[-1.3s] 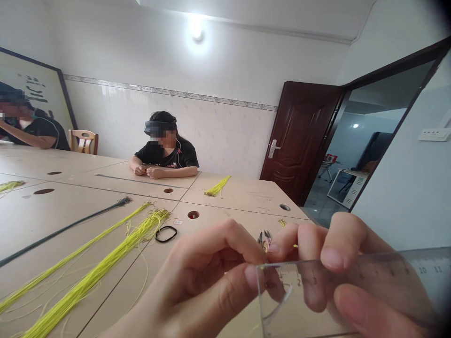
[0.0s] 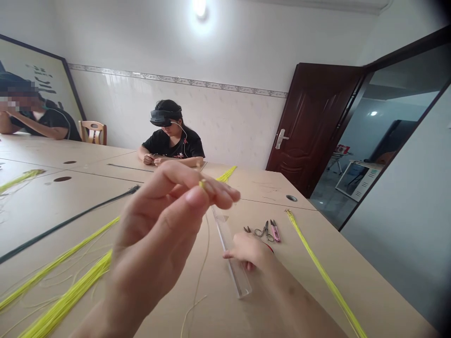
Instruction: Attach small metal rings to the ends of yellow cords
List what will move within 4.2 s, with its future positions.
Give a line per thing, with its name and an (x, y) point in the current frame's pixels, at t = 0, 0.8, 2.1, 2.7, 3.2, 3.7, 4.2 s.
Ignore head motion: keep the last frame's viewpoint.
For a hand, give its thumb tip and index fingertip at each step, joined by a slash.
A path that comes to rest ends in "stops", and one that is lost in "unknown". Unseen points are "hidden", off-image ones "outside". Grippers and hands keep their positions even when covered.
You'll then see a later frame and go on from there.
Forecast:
clear plastic ruler: (230, 250) (232, 241) stops
thin yellow cord: (203, 186) (274, 235) (291, 251) (291, 255) stops
small metal ring: (199, 166) (274, 230) hidden hidden hidden hidden hidden
left hand: (201, 190)/(210, 201) (259, 241)/(271, 251) (276, 248)/(293, 257) (273, 251)/(290, 268) (276, 253)/(285, 266) (268, 252)/(280, 262) (265, 252)/(279, 262)
right hand: (225, 248)/(242, 263) (277, 230)/(276, 238) (293, 246)/(307, 280) (294, 249)/(310, 282) (290, 248)/(306, 279) (293, 249)/(306, 280) (291, 256)/(306, 281)

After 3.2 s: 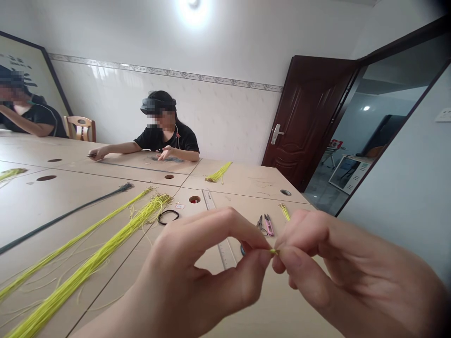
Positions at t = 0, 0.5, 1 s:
left hand: (259, 250)/(267, 264) (252, 249)/(263, 259) (248, 248)/(262, 260)

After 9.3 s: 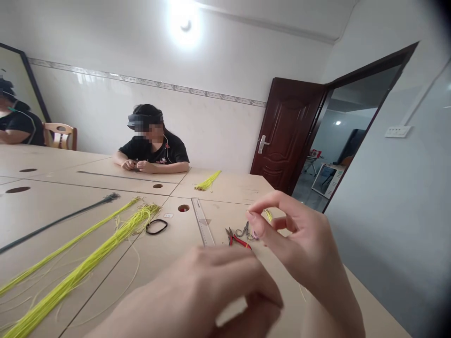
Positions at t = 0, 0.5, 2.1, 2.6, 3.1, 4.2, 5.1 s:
small metal ring: (249, 212) hidden (235, 228) (229, 225) (223, 222) hidden hidden
thin yellow cord: hidden hidden hidden hidden (219, 225) (227, 224) (229, 228)
right hand: (251, 215)/(251, 217) (237, 226)/(234, 227) (240, 238)/(237, 242) (218, 248)/(211, 257) (222, 239)/(221, 237) (230, 230)/(228, 232) (233, 235)/(232, 242)

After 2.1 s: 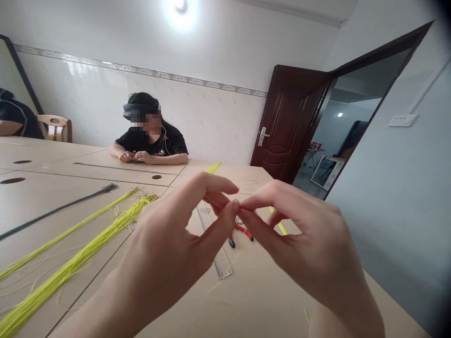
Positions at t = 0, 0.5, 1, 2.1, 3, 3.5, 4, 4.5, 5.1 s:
small metal ring: (236, 204) (230, 201) (223, 197) hidden hidden hidden hidden hidden hidden
thin yellow cord: hidden hidden (219, 200) (228, 200) (231, 202) (226, 204) (228, 206) (228, 205) (232, 207)
right hand: (242, 215)/(239, 219) (218, 225)/(211, 236) (223, 213)/(222, 212) (232, 204)/(229, 208) (234, 209)/(233, 217) (229, 210)/(228, 215) (231, 210)/(229, 220) (229, 215)/(231, 221) (232, 218)/(237, 221)

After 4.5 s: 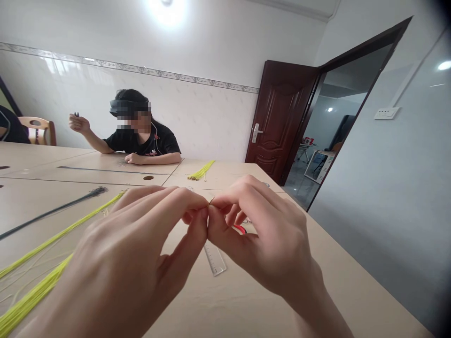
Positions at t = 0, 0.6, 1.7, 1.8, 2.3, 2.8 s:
thin yellow cord: (210, 203) (214, 204) stops
left hand: (199, 218)/(206, 215) (201, 216)/(205, 221) (200, 222)/(208, 223) (199, 222)/(206, 226) (198, 217)/(207, 222) (201, 218)/(205, 232)
right hand: (209, 212)/(213, 218) (214, 216)/(221, 218) (216, 219)/(220, 223) (215, 220)/(219, 223) (216, 218)/(219, 219) (218, 216)/(219, 220)

